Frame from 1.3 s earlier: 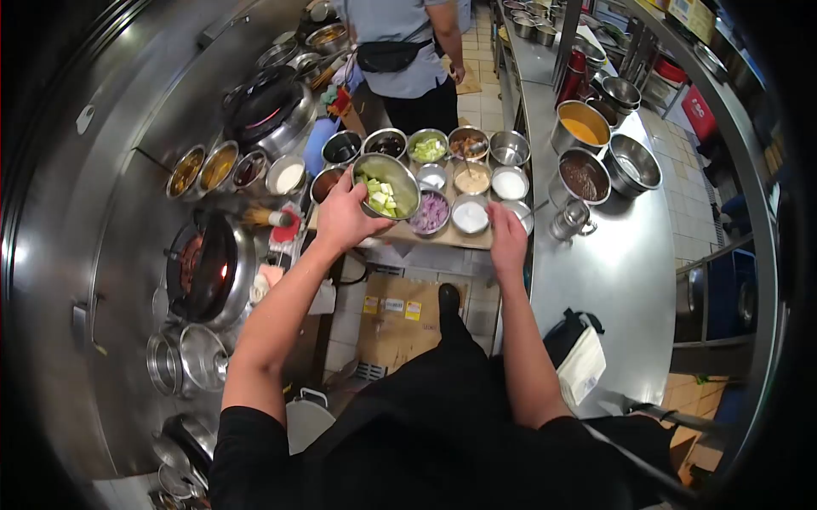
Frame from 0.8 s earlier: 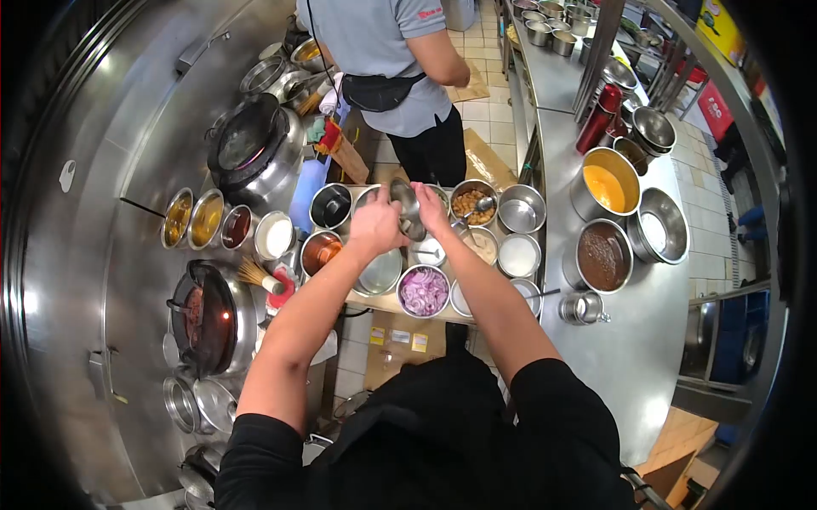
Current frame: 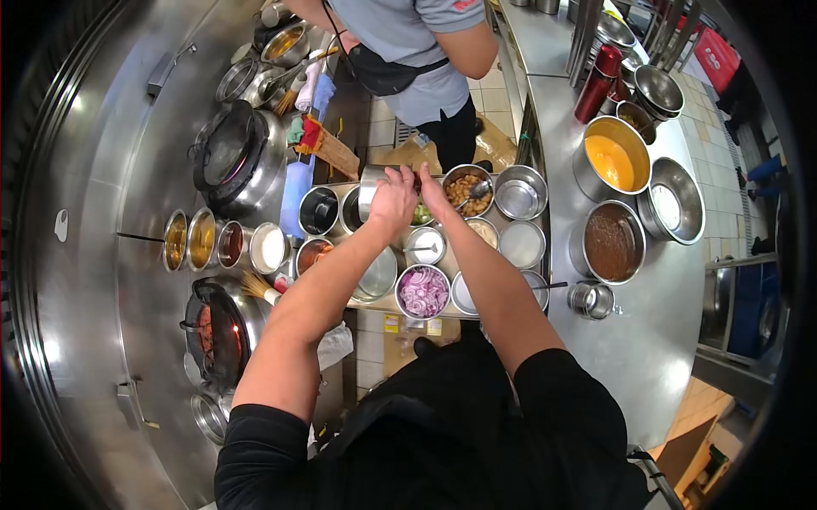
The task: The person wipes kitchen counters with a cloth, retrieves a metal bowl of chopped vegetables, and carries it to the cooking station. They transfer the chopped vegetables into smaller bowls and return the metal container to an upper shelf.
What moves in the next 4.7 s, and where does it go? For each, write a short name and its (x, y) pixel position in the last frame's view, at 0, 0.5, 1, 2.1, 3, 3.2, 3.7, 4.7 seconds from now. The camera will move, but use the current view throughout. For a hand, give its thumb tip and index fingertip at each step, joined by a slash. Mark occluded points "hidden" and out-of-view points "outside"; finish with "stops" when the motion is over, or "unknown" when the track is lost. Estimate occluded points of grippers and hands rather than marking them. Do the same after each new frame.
round stainless steel container: (378, 194) (377, 187) hidden (380, 181) (388, 185) (389, 180) (377, 187) (390, 348)
right hand: (424, 164)/(409, 175) (425, 164)/(416, 175) (425, 163)/(416, 173) (427, 165)/(420, 175) (419, 177)/(424, 174) (417, 183)/(427, 167) (404, 204)/(400, 200) (507, 341)/(494, 343)

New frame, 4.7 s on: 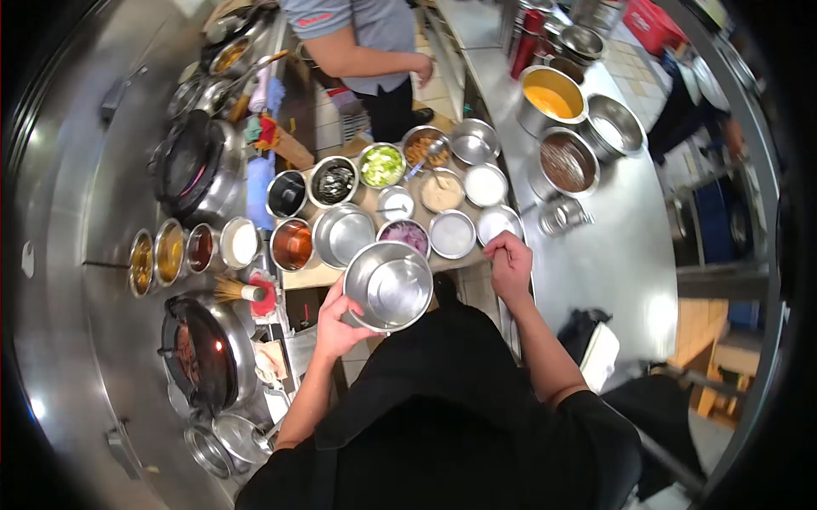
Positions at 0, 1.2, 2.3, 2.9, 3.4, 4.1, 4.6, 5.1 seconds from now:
round stainless steel container: (388, 286) (597, 492) (726, 316) (688, 251) (662, 163) (616, 15) outside hidden
left hand: (382, 329)/(358, 316) (576, 494)/(587, 484) (722, 320)/(718, 318) (687, 259)/(682, 262) (664, 170)/(657, 173) (615, 18)/(613, 19) outside outside
right hand: (500, 248)/(489, 252) outside (583, 472)/(580, 472) (711, 320)/(706, 322) (697, 210)/(696, 215) (651, 92)/(653, 99) (647, 77)/(648, 85) (639, 48)/(638, 51)

